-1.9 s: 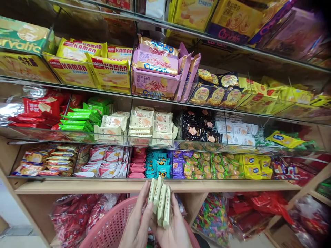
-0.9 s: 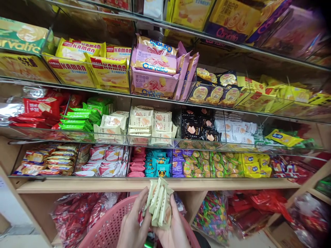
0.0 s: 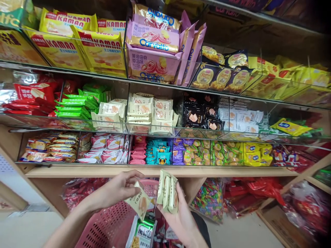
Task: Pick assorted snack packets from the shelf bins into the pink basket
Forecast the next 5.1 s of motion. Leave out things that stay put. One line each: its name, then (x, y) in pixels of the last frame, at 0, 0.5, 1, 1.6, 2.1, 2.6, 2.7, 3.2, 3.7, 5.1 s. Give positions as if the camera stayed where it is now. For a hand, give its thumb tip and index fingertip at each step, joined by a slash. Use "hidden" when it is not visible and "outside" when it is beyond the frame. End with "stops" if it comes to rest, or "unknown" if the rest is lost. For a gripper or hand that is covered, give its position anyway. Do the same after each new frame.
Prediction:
bunch of cream wafer packets: (164, 192) (158, 199) (156, 204) (162, 196) (164, 196) (159, 200) (159, 199) (158, 203) (157, 205) (148, 200)
left hand: (141, 189)/(145, 179) (153, 178)/(151, 182) (164, 185)/(162, 180) (151, 171)/(149, 165) (156, 193)/(152, 196) (156, 195)/(158, 189) (156, 195)/(158, 188) (150, 190)/(150, 186) (153, 194)/(150, 189) (147, 197)/(149, 191)
right hand: (175, 183)/(163, 181) (170, 189)/(155, 188) (168, 191)/(154, 190) (175, 189)/(163, 184) (176, 188)/(166, 184) (172, 191)/(160, 186) (173, 190)/(161, 185) (170, 193)/(160, 193) (168, 194)/(159, 194) (153, 183)/(147, 185)

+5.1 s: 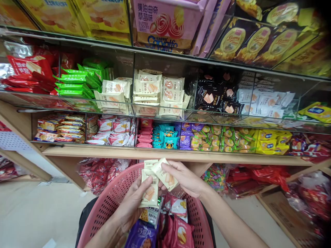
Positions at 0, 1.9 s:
bunch of cream wafer packets: (155, 180) (122, 232)
left hand: (154, 178)/(156, 172) (124, 241)/(125, 236)
right hand: (161, 165)/(154, 167) (191, 181)/(189, 173)

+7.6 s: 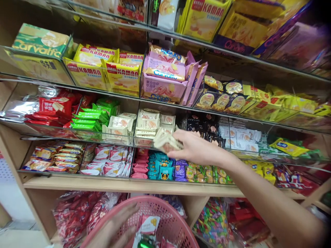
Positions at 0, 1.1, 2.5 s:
bunch of cream wafer packets: (167, 141) (144, 227) (139, 234)
left hand: (131, 231)/(138, 207) (136, 226)/(142, 214) outside/(141, 218)
right hand: (169, 153)/(175, 151) (145, 231)/(142, 217) (122, 247)/(130, 218)

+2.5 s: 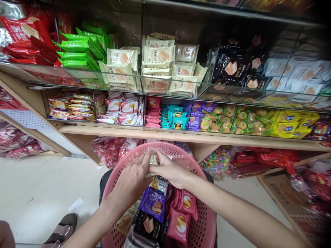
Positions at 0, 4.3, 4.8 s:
bunch of green snack packets: (79, 50) (67, 49) (71, 53)
right hand: (140, 170)/(145, 154) (73, 62)/(51, 28) (76, 64)/(54, 30)

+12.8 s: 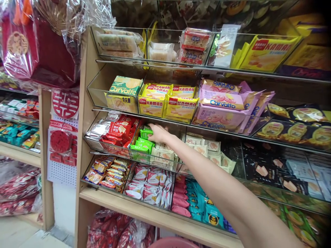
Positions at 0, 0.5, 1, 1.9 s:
bunch of green snack packets: (147, 132) (147, 131) (180, 191) outside
right hand: (149, 137)/(147, 127) (151, 137)/(145, 125) (179, 198)/(178, 183) outside/(190, 246)

